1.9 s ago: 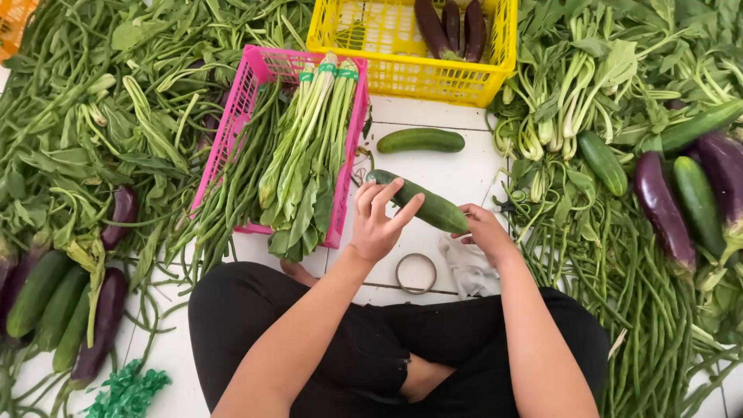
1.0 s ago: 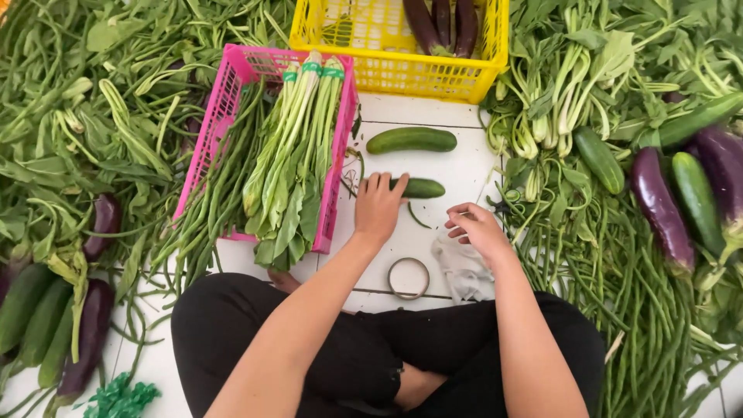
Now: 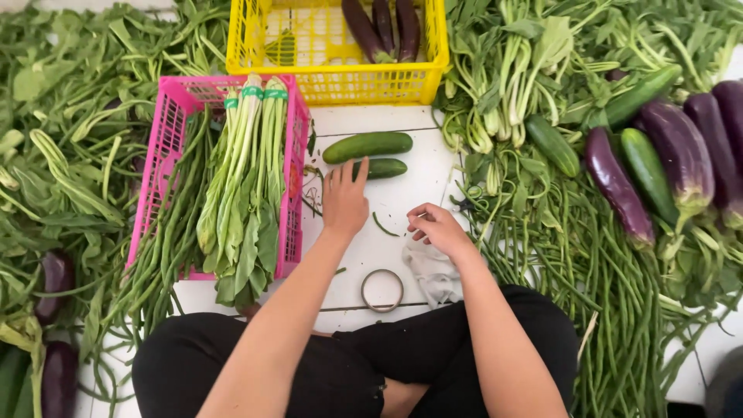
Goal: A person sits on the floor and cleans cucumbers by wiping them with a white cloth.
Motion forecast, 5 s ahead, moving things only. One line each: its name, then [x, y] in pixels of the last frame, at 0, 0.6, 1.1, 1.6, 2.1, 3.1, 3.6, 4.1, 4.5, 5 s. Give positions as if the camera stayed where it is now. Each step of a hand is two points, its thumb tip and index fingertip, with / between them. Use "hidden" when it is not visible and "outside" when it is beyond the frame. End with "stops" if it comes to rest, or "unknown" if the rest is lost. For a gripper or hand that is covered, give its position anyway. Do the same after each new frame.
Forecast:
plump green cucumber: [553, 145] [553, 145] [553, 145] [553, 145] [546, 142] [497, 158] [378, 246] [341, 230] [336, 238] [351, 225]
left hand: [360, 195]/[365, 161] [349, 269]/[354, 246] [365, 267]/[376, 253] [371, 258]/[381, 247] [380, 258]/[389, 251] [376, 260]/[383, 249] [354, 243]/[373, 230] [315, 222]/[346, 227] [314, 223]/[351, 221] [337, 223]/[342, 209]
right hand: [410, 219]/[410, 216] [413, 219]/[415, 215] [451, 204]/[451, 190] [547, 148]/[560, 124] [533, 153]/[558, 129] [484, 162]/[502, 142] [376, 259]/[385, 231] [408, 250]/[409, 237] [398, 241]/[395, 232] [397, 238]/[395, 230]

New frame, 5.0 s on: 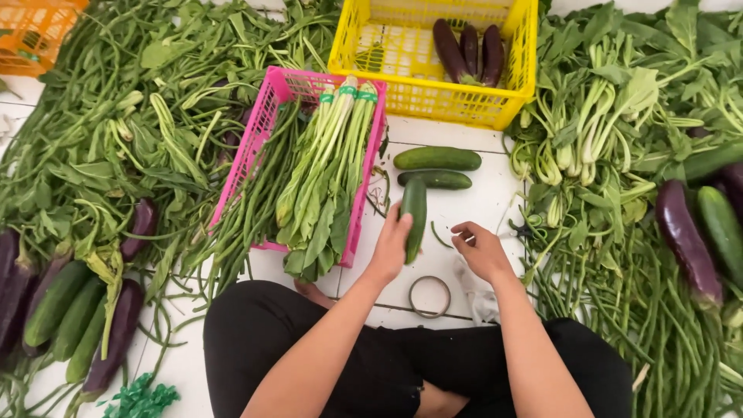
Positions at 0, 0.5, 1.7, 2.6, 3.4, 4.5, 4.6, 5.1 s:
plump green cucumber: [413, 219] [435, 231] [427, 227] [447, 234] [423, 222] [426, 218] [426, 223] [441, 223]
left hand: [406, 213]/[410, 202] [432, 240]/[455, 238] [414, 217]/[430, 212] [434, 242]/[469, 243] [406, 216]/[431, 214] [418, 218]/[414, 204] [411, 218]/[422, 210] [434, 228]/[456, 221]

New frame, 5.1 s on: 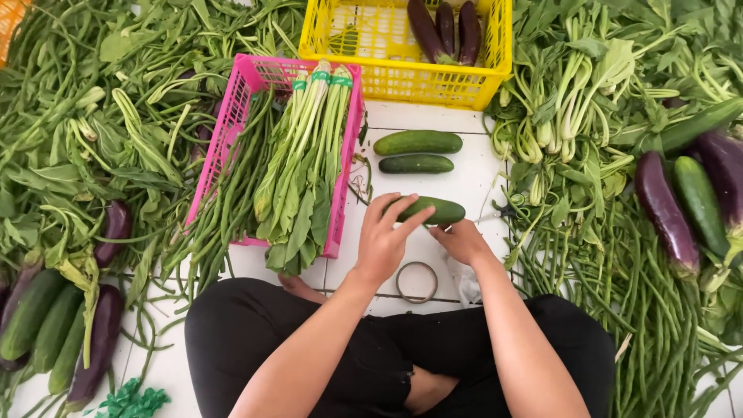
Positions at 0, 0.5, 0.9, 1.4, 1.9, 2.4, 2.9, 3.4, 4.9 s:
plump green cucumber: [424, 210] [428, 213] [420, 213] [422, 197] [411, 184] stops
white cloth: [463, 281] [463, 281] [463, 281] [463, 281] [463, 281] [463, 281] [463, 281] [463, 281] [501, 225]
left hand: [415, 216]/[436, 207] [426, 223]/[430, 196] [405, 209]/[418, 198] [421, 204]/[432, 187] [408, 191]/[416, 180] [404, 265]/[406, 249] [404, 269]/[407, 262] [400, 269]/[403, 262] [398, 269]/[401, 261]
right hand: [434, 231]/[438, 230] [442, 227]/[442, 224] [448, 217]/[445, 209] [485, 197]/[484, 190] [484, 199]/[482, 191] [484, 198]/[482, 191] [479, 203]/[477, 196] [485, 221]/[484, 212] [553, 216]/[540, 200]

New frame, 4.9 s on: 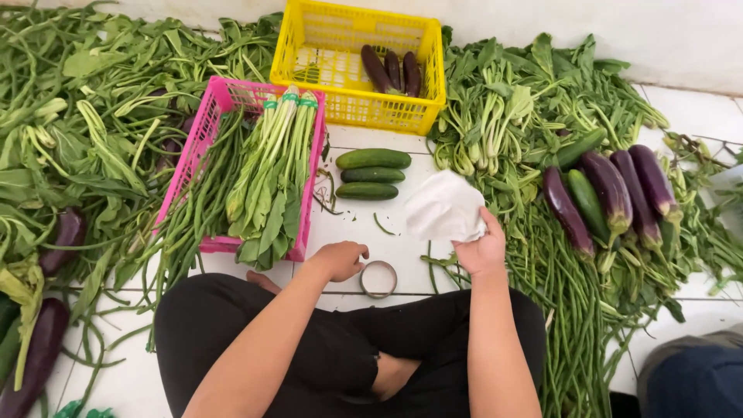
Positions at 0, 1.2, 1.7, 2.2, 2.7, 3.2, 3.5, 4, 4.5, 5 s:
plump green cucumber: [367, 190] [367, 190] [367, 190] [367, 190] [365, 193] [366, 198] [350, 208] [368, 209] [369, 214] [362, 215]
white cloth: [446, 209] [454, 207] [443, 216] [445, 215] [445, 209] [444, 211] [445, 210] [425, 196] [376, 212] [370, 223]
left hand: [361, 264]/[363, 259] [360, 263]/[364, 260] [361, 251]/[367, 248] [360, 200]/[369, 188] [359, 200]/[368, 186] [366, 193]/[357, 184] [334, 194]/[351, 200] [358, 208]/[359, 191] [362, 204]/[362, 190] [353, 216]/[358, 199]
right hand: [483, 208]/[472, 198] [483, 200]/[470, 186] [458, 211]/[459, 202] [466, 211]/[463, 205] [462, 204]/[460, 199] [464, 201]/[458, 202] [471, 196]/[457, 196] [441, 192]/[426, 187] [372, 234]/[368, 214] [367, 254]/[362, 230]

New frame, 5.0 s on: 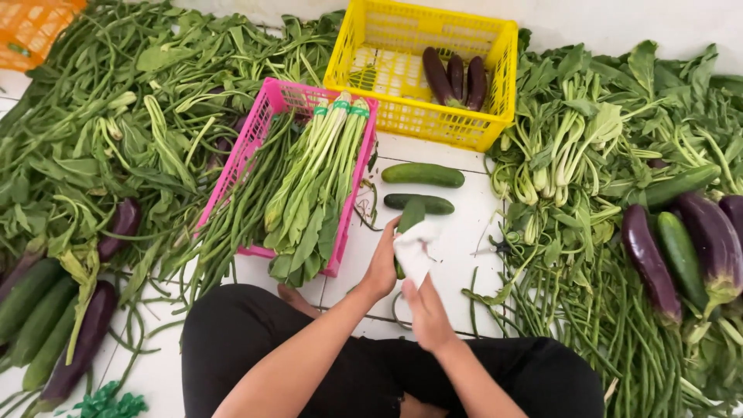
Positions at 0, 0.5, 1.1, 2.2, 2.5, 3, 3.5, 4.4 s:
plump green cucumber: [407, 237] [419, 240] [415, 239] [414, 238] [420, 243] [422, 249] [446, 258] [431, 244]
white cloth: [416, 250] [430, 240] [424, 256] [439, 249] [447, 222] [450, 233] [426, 229] [454, 214]
left hand: [398, 238]/[406, 217] [406, 239]/[416, 222] [403, 236]/[413, 219] [404, 236]/[411, 213] [412, 242]/[420, 217] [416, 247]/[421, 223] [434, 256]/[427, 224] [421, 243]/[416, 230]
right hand: [407, 284]/[406, 254] [421, 270]/[421, 239] [413, 289]/[410, 256] [438, 278]/[428, 257] [441, 245]/[436, 220] [442, 267]/[439, 248] [478, 233]/[458, 230] [462, 233]/[452, 242]

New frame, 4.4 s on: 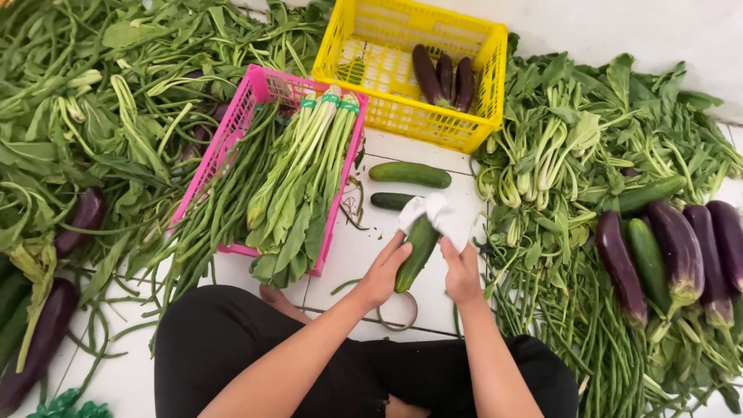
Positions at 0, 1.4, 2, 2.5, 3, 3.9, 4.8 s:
plump green cucumber: [418, 250] [400, 239] [409, 242] [409, 244] [402, 244] [413, 250] [408, 246]
white cloth: [439, 218] [429, 230] [435, 224] [434, 228] [416, 255] [438, 226] [431, 248]
left hand: [407, 248]/[401, 233] [389, 231]/[398, 210] [400, 236]/[403, 213] [400, 237]/[406, 214] [390, 241]/[398, 218] [402, 243]/[410, 221] [398, 241]/[404, 217]
right hand: [447, 238]/[436, 247] [418, 277]/[413, 251] [438, 240]/[423, 227] [421, 239]/[419, 234] [411, 287]/[404, 264] [430, 233]/[434, 233] [439, 252]/[426, 240]

